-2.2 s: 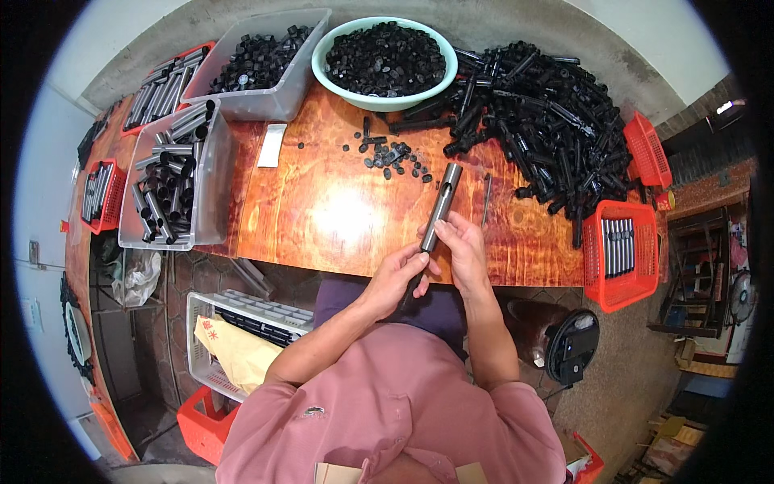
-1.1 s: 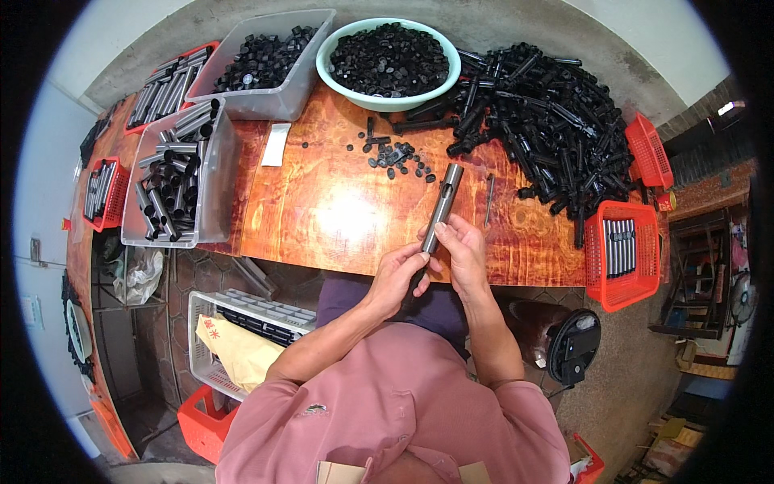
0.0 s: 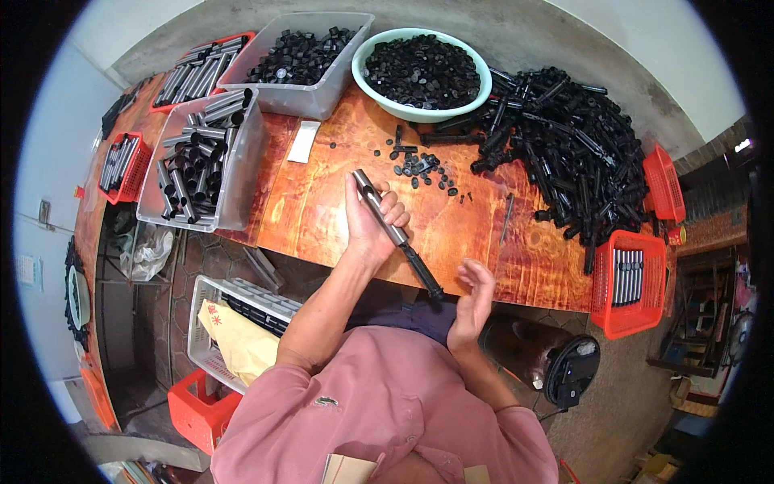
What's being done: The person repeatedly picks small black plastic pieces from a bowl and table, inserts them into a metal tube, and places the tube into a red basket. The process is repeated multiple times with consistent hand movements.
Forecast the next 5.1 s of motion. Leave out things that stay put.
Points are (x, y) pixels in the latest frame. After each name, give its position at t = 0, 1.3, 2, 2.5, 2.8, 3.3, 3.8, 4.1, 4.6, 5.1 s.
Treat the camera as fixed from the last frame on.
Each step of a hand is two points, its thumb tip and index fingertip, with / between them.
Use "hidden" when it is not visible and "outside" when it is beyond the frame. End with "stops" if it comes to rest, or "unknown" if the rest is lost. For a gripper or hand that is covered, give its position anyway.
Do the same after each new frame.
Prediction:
gray metal tube with side hole: (380, 208) (408, 216) (401, 220) (402, 222) (405, 221) (426, 242) (426, 241) (434, 247) (425, 237) (428, 240)
long black plastic insert: (421, 269) (428, 265) (423, 265) (424, 265) (425, 264) (438, 280) (442, 280) (445, 282) (441, 279) hidden
left hand: (349, 173)/(383, 191) (389, 182)/(408, 196) (386, 188)/(401, 200) (387, 190)/(401, 202) (373, 182)/(401, 194) (395, 201)/(425, 216) (399, 204)/(426, 215) (413, 211)/(437, 220) (404, 200)/(427, 202) (409, 203)/(438, 206)
right hand: (461, 292)/(470, 259) (439, 267)/(419, 277) (433, 266)/(420, 281) (433, 267)/(422, 282) (425, 273)/(419, 276) (482, 269)/(467, 243) (486, 258)/(469, 236) (484, 253)/(465, 232) (486, 242)/(459, 235) (419, 290)/(441, 269)

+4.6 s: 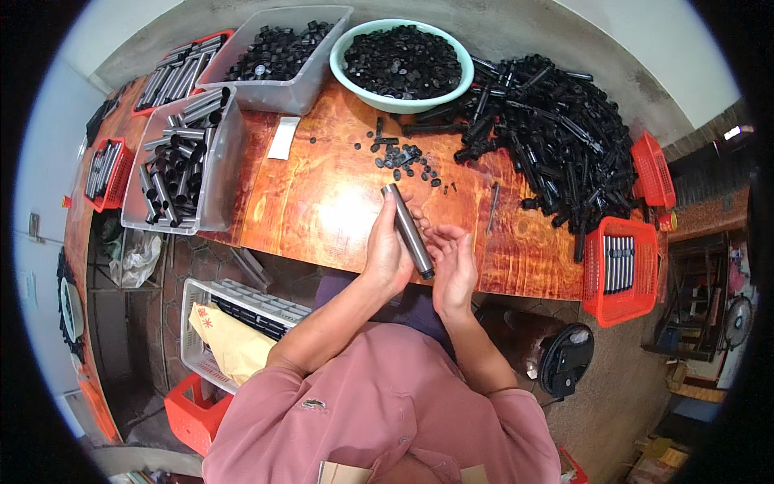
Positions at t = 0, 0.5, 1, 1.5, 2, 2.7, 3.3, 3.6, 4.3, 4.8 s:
gray metal tube with side hole: (409, 230) (411, 233) (418, 232) (432, 246) (405, 244) (410, 242) (414, 245) stops
thin metal pick tool: (492, 207) (492, 207) (492, 207) (492, 207) (495, 205) (498, 234) (466, 239) (452, 237) (447, 237) (453, 235)
left hand: (385, 194)/(409, 195) (391, 196)/(421, 198) (406, 204)/(428, 196) (436, 260)/(448, 226) (406, 223)/(418, 217) (413, 232)/(424, 218) (420, 240)/(428, 219) stops
right hand: (471, 233)/(444, 227) (405, 284)/(426, 262) (410, 281)/(428, 258) (417, 271)/(434, 258) (487, 218)/(494, 218) (499, 222)/(498, 218) (463, 238)/(458, 232) (447, 238)/(446, 233) (441, 235)/(444, 232) (420, 221)/(421, 221)

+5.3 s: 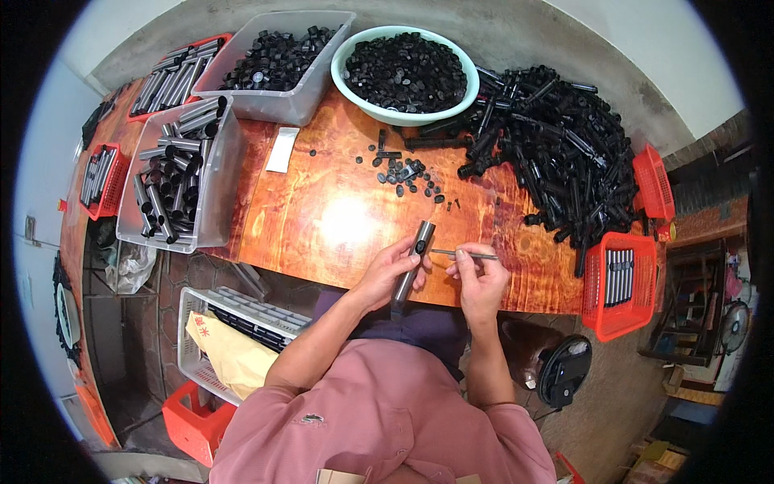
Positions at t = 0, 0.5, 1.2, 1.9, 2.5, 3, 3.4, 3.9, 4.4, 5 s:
gray metal tube with side hole: (412, 261) (411, 263) (409, 263) (402, 213) (395, 229) (400, 236) (399, 236) (405, 218) (413, 227) (411, 233)
long black plastic insert: hidden hidden hidden hidden hidden hidden hidden (428, 257) (445, 267) (432, 277)
thin metal pick tool: (463, 254) (445, 258) (449, 258) (500, 226) (506, 229) stops
left hand: (419, 254)/(429, 235) (412, 245)/(426, 239) (410, 245)/(425, 238) (420, 223)/(412, 208) (424, 223)/(409, 231) (424, 221)/(409, 235) (422, 222)/(409, 236) (380, 195)/(403, 200) (396, 201)/(404, 205) (410, 205)/(406, 208)
right hand: (460, 250)/(460, 248) (440, 254)/(444, 253) (446, 253)/(444, 253) (502, 245)/(499, 228) (467, 245)/(468, 233) (447, 253)/(446, 244) (441, 246)/(439, 241) (442, 268)/(440, 248) (440, 275)/(448, 254) (429, 281)/(424, 269)

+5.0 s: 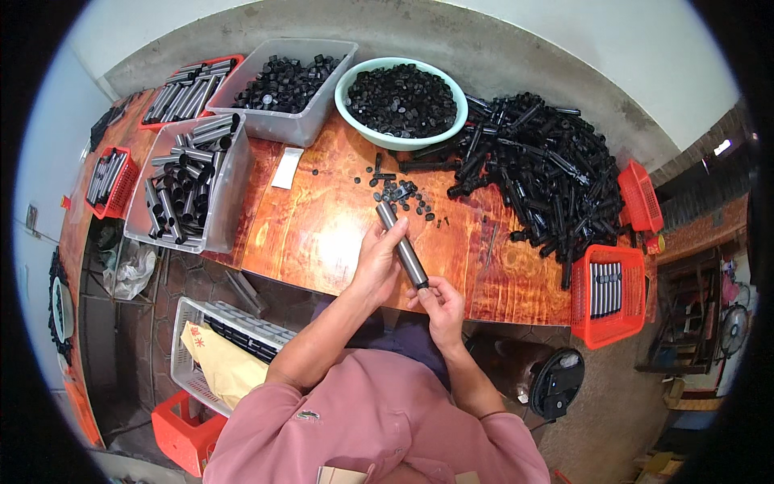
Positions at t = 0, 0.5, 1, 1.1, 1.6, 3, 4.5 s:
gray metal tube with side hole: (403, 246) (402, 244) (405, 249) (406, 253) (416, 267) (417, 258) (411, 256)
long black plastic insert: (422, 286) (413, 287) (408, 292) (406, 295) hidden hidden hidden
left hand: (402, 219)/(399, 222) (387, 217)/(413, 219) (392, 224)/(412, 224) (394, 228)/(414, 227) (405, 248)/(429, 241) (319, 92)/(320, 80) (357, 195)/(362, 186)
right hand: (419, 289)/(415, 279) (414, 288)/(423, 272) (397, 298)/(417, 271) (396, 298)/(416, 271) (401, 298)/(421, 281) (409, 282)/(417, 270) (405, 279)/(413, 266)

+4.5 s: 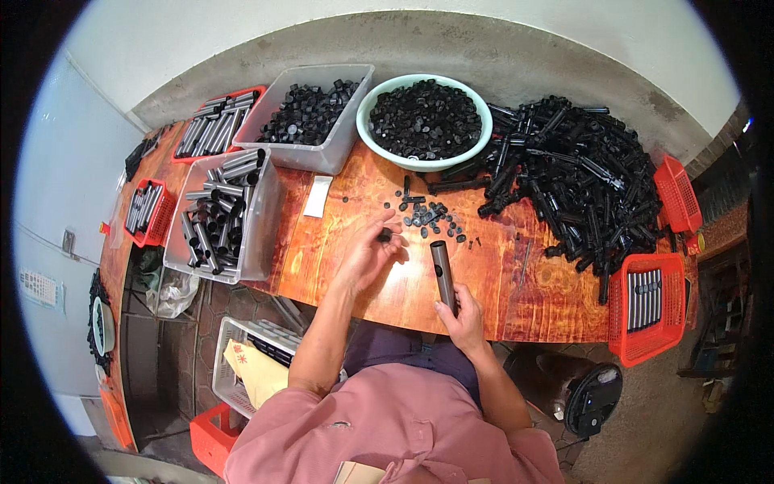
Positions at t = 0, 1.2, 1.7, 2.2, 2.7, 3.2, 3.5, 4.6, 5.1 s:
gray metal tube with side hole: (444, 278) (440, 283) (439, 284) (452, 304) (453, 310) (460, 310) (456, 313) (463, 336) (460, 349)
round black end cap: (385, 235) (428, 246) (418, 255) (433, 274) (433, 279) (461, 295) (456, 298) (463, 334) (460, 348)
left hand: (386, 221)/(392, 211) (415, 242)/(424, 239) (414, 241)/(423, 244) (430, 263)/(451, 275) (433, 268)/(455, 282) (437, 276)/(477, 286) (436, 293)/(470, 288) (494, 336)/(475, 344) (490, 359)/(465, 361)
right hand: (437, 302)/(446, 288) (434, 306)/(445, 290) (441, 303)/(455, 285) (452, 322)/(459, 303) (454, 326)/(459, 307) (468, 327)/(458, 299) (465, 329)/(455, 300) (443, 338)/(450, 315) (434, 350)/(440, 324)

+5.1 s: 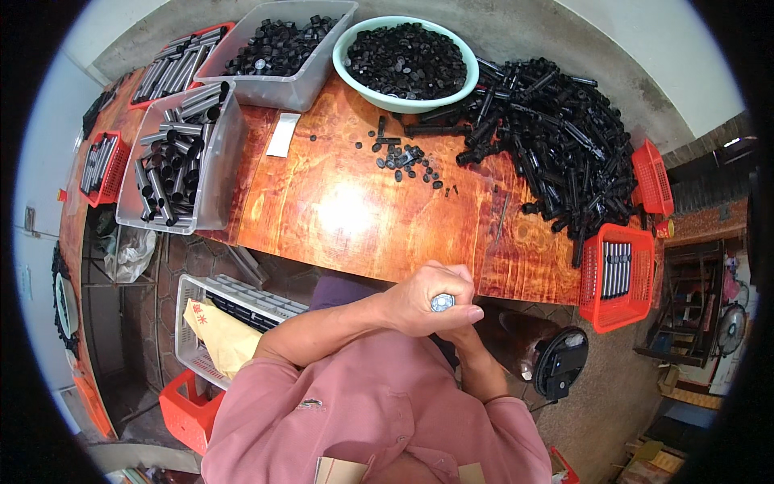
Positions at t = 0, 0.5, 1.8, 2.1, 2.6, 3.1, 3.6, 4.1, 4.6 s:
gray metal tube with side hole: (443, 304) (445, 283) (425, 295) (438, 285) (438, 282) (421, 277) (419, 244) (379, 217) (378, 212)
round black end cap: (443, 302) (446, 270) hidden (435, 265) (437, 267) (427, 231) (417, 199) (375, 174) (377, 170)
left hand: (479, 316)/(451, 317) (454, 248)/(458, 281) (443, 266)/(464, 274) (410, 212)/(462, 240) (430, 243)/(464, 259) (428, 234)/(438, 260) (408, 207)/(428, 206) (368, 186)/(390, 183) (376, 194)/(386, 186)
right hand: (411, 305)/(418, 277) (415, 283)/(422, 271) (405, 329)/(412, 306) (410, 307)/(420, 293) (409, 287)/(411, 270) (401, 288)/(403, 275) (421, 252)/(402, 256) (415, 268)/(403, 268) (433, 91)/(428, 86)

